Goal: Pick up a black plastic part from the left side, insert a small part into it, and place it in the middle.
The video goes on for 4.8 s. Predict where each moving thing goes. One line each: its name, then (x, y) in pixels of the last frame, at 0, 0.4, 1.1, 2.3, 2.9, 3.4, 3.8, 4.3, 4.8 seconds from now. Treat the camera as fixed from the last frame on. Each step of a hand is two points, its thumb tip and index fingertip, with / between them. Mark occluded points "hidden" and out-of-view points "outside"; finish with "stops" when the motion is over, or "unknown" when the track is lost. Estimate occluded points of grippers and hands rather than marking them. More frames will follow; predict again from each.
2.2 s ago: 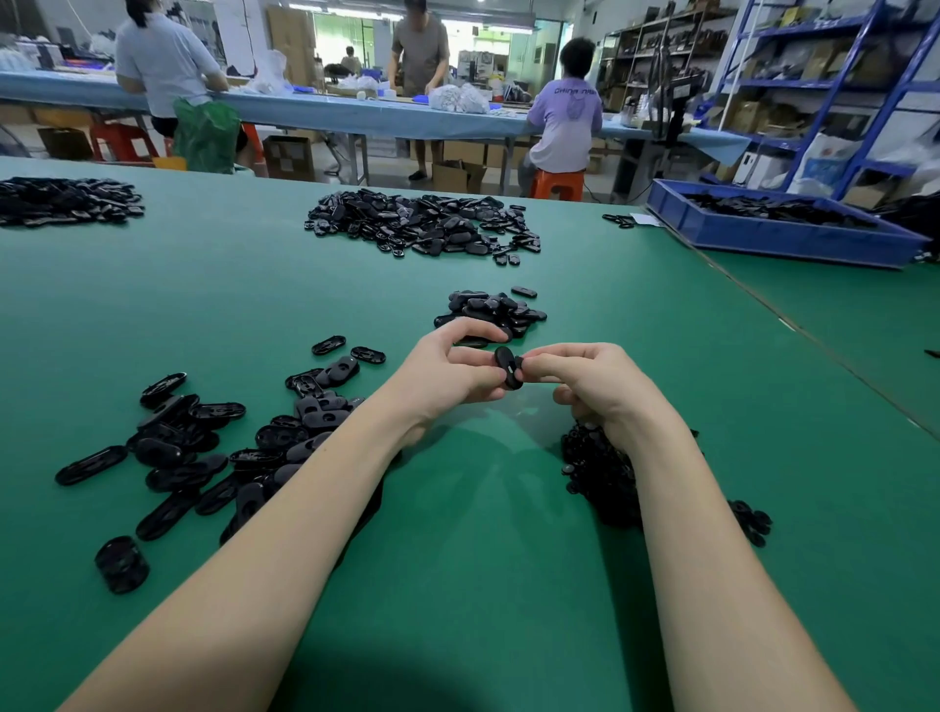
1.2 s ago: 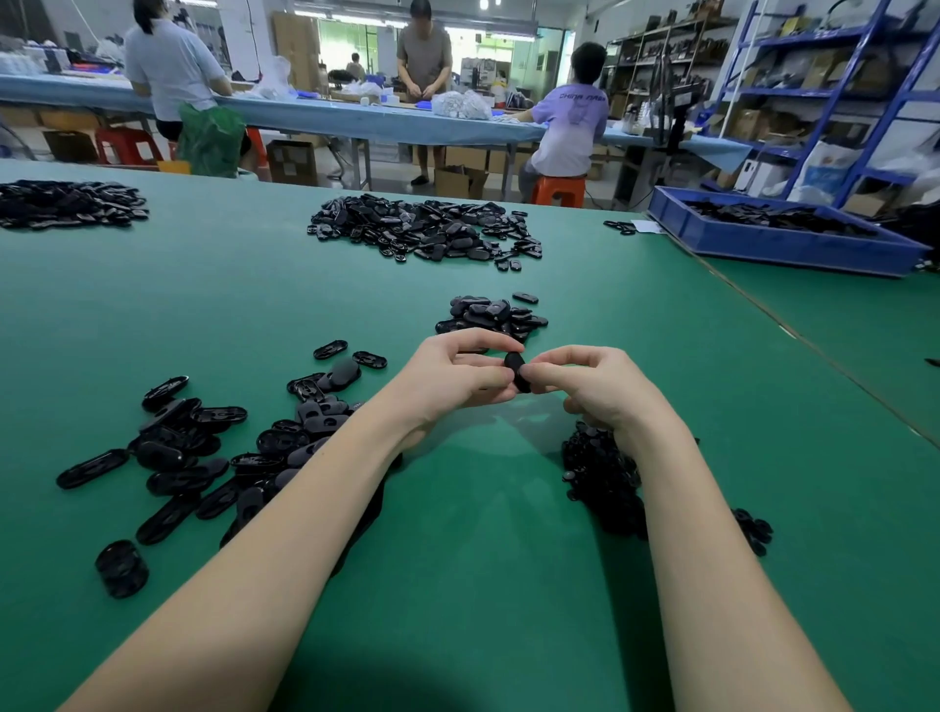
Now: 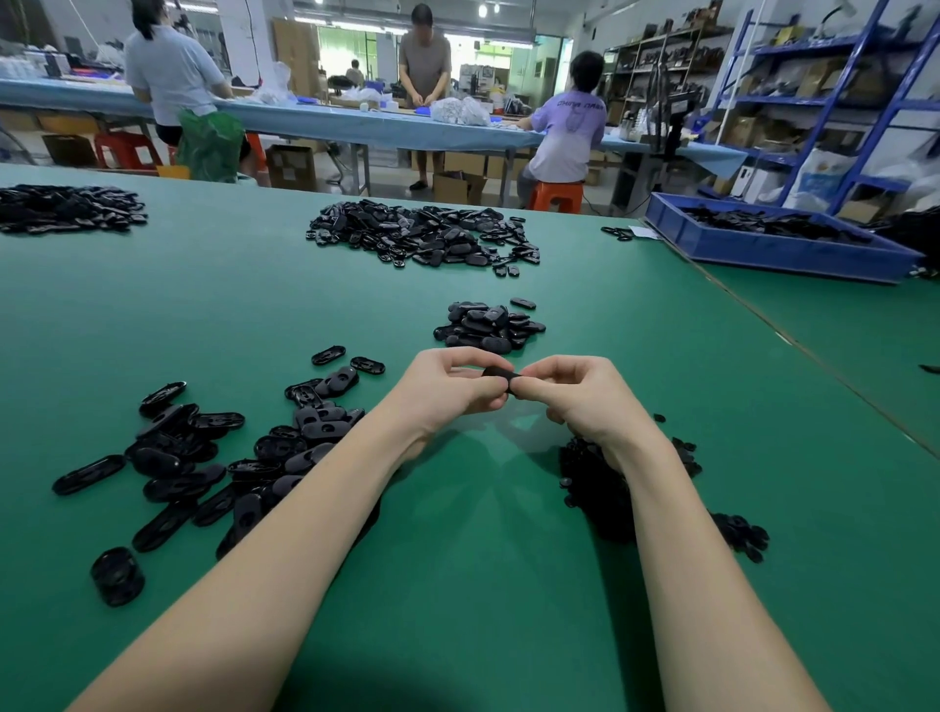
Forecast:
black oval plastic part: (501, 376) (503, 372) (492, 368) (513, 345) stops
left hand: (502, 392)/(509, 376) (506, 386)/(511, 371) (495, 381)/(499, 366) (514, 349)/(508, 329) (463, 349)/(468, 358) (419, 410)/(429, 408) (504, 382)/(518, 378) (494, 392)/(508, 374) (497, 382)/(505, 365)
right hand: (510, 382)/(519, 386) (513, 379)/(522, 382) (501, 378)/(512, 382) (536, 359)/(527, 358) (509, 369)/(504, 371) (504, 381)/(501, 379) (536, 395)/(540, 411) (548, 453)/(560, 444) (533, 391)/(548, 395)

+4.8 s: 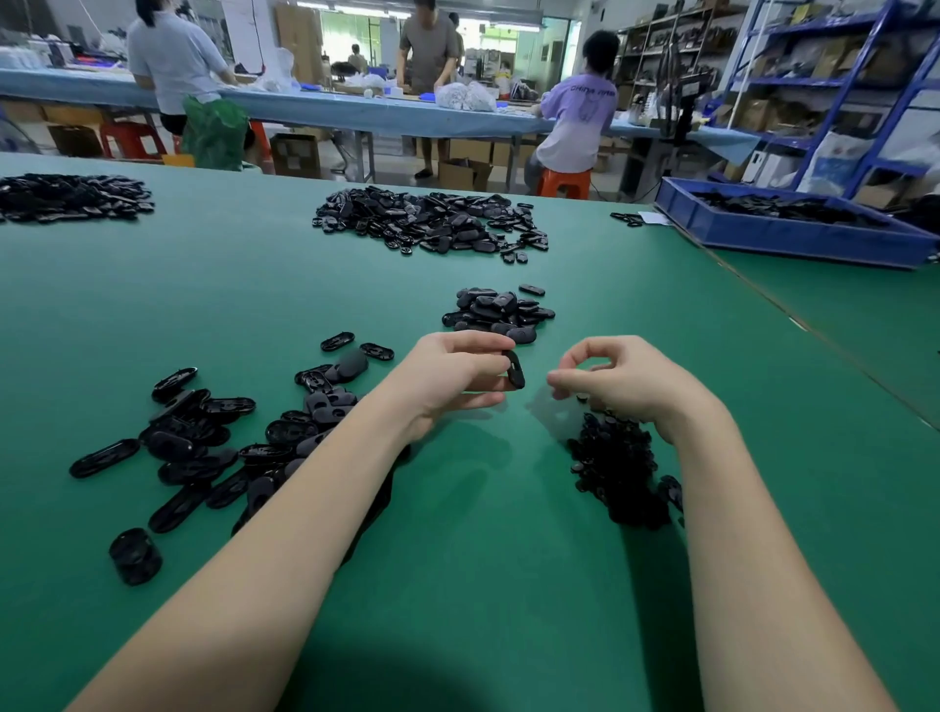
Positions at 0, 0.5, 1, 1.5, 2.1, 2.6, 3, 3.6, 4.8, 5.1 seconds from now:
left hand: (507, 368)/(515, 350) (517, 377)/(509, 351) (512, 391)/(520, 363) (516, 389)/(526, 364) (504, 384)/(519, 367) (512, 377)/(518, 369) (510, 373)/(512, 361) (507, 375)/(509, 363) (524, 317)/(510, 301) (480, 341)/(471, 325)
right hand: (543, 376)/(559, 380) (530, 363)/(537, 355) (534, 368)/(536, 364) (537, 365)/(540, 362) (521, 369)/(535, 370) (522, 371)/(529, 375) (514, 367)/(531, 372) (514, 368)/(531, 371) (542, 357)/(543, 362) (525, 368)/(525, 372)

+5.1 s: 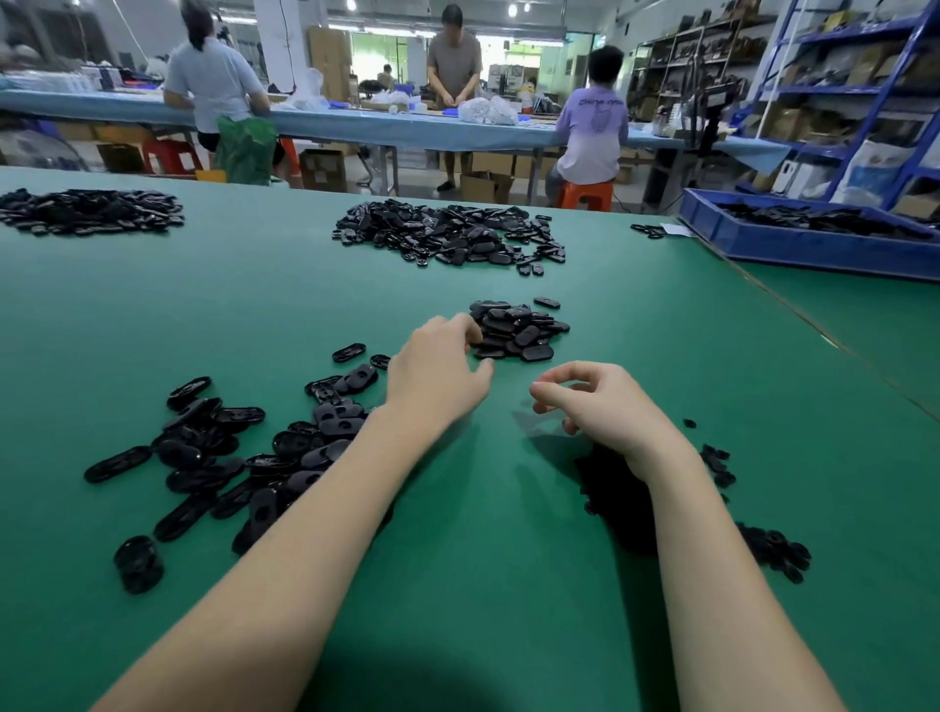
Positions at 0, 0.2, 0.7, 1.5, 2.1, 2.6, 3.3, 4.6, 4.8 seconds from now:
black oval plastic part: (382, 361) (395, 365) (430, 375) (491, 393) (519, 381) (520, 367) (528, 368) (521, 376) (518, 378)
small black plastic insert: hidden hidden hidden hidden (590, 410) (536, 363) (535, 367) hidden hidden
left hand: (489, 354)/(481, 338) (452, 359)/(439, 343) (414, 382)/(425, 366) (483, 367)/(511, 370) (503, 388)/(512, 370) (510, 383)/(509, 362) (528, 387)/(527, 363) (520, 387)/(512, 371) (517, 390)/(511, 374)
right hand: (534, 384)/(535, 388) (505, 395)/(508, 400) (481, 409)/(483, 415) (600, 387)/(591, 392) (599, 406)/(594, 407) (541, 360)/(543, 360) (539, 370)/(541, 369) (526, 380)/(540, 387) (524, 385)/(542, 388)

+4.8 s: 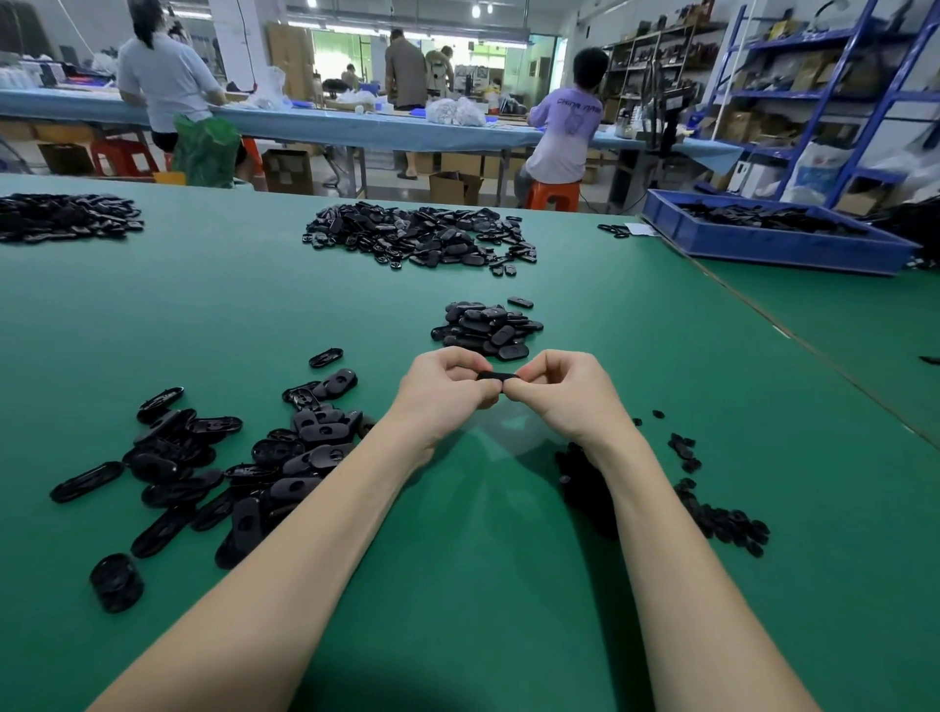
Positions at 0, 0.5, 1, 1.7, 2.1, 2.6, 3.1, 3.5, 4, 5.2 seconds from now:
black oval plastic part: (496, 377) (498, 362) (498, 335) (494, 347) stops
black oval plastic part: hidden hidden hidden (376, 460) (392, 446) (490, 406) (501, 410) (497, 406) (497, 400) (506, 398)
small black plastic insert: hidden hidden hidden hidden hidden hidden hidden (531, 409) (508, 404) (509, 398)
left hand: (496, 389)/(489, 374) (494, 370)/(490, 357) (488, 336)/(478, 317) (454, 355)/(457, 372) (440, 350)/(444, 377) (488, 407)/(495, 392) (476, 418)/(495, 404) (476, 410)/(486, 398) (483, 412)/(496, 394) (496, 402)/(504, 386)
right hand: (502, 384)/(519, 386) (539, 361)/(539, 359) (540, 365)/(536, 368) (449, 420)/(449, 420) (408, 450)/(410, 441) (499, 404)/(503, 397) (544, 466)/(548, 449) (529, 399)/(530, 411) (516, 412)/(510, 412) (501, 398)/(520, 390)

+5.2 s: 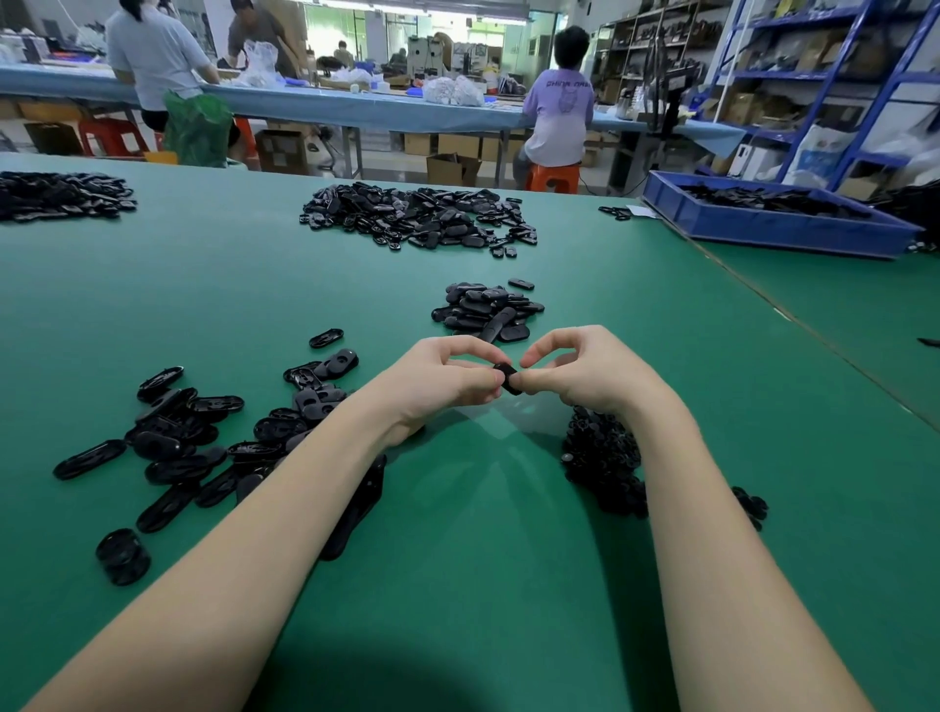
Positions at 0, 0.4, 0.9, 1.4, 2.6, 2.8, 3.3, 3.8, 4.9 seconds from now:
black oval plastic part: (508, 377) (500, 372) (496, 369) (491, 369) (496, 313) stops
black oval plastic part: (404, 427) (404, 427) (404, 427) (404, 427) (404, 427) (404, 427) (437, 403) (500, 377) (496, 380)
left hand: (499, 381)/(506, 366) (499, 378)/(494, 362) (496, 383)/(492, 366) (493, 381)/(489, 363) (488, 330)/(484, 333) (460, 363)/(462, 366) (453, 350)/(460, 369) (493, 371)/(506, 366) (489, 384)/(494, 372)
right hand: (504, 377)/(522, 369) (501, 369)/(517, 377) (503, 374)/(519, 379) (499, 374)/(514, 376) (518, 357)/(516, 365) (481, 381)/(479, 380) (449, 408)/(446, 409) (555, 393)/(558, 404) (509, 385)/(514, 380)

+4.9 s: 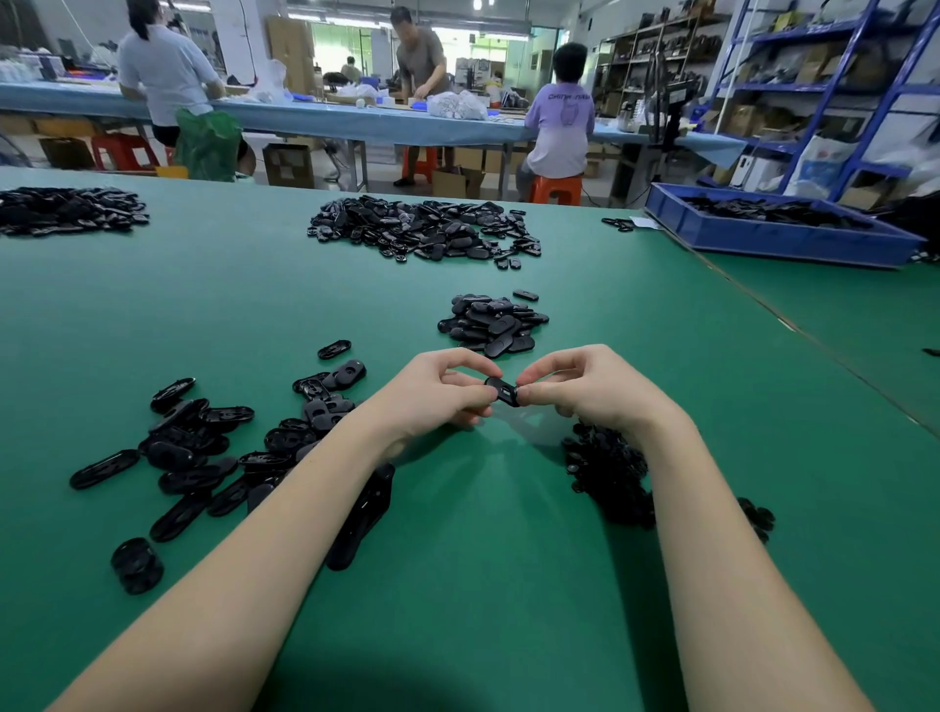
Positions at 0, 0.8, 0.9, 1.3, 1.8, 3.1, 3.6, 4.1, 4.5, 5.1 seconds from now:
black oval plastic part: (502, 391) (503, 389) (504, 388) (506, 390) (509, 391) (495, 375) (494, 374) (490, 372) (495, 303) (496, 315)
left hand: (495, 395)/(500, 383) (494, 400)/(496, 383) (494, 400)/(496, 383) (496, 400)/(500, 383) (505, 398)/(510, 381) (501, 389)/(493, 369) (496, 388)/(490, 370) (497, 377)/(490, 364) (504, 301)/(492, 298) (469, 329)/(466, 343)
right hand: (515, 396)/(519, 391) (518, 391)/(516, 384) (518, 390)/(513, 386) (520, 387)/(524, 370) (512, 385)/(534, 364) (505, 382)/(517, 385) (499, 375)/(515, 380) (503, 369)/(516, 364) (526, 368)/(527, 369) (519, 372)/(520, 377)

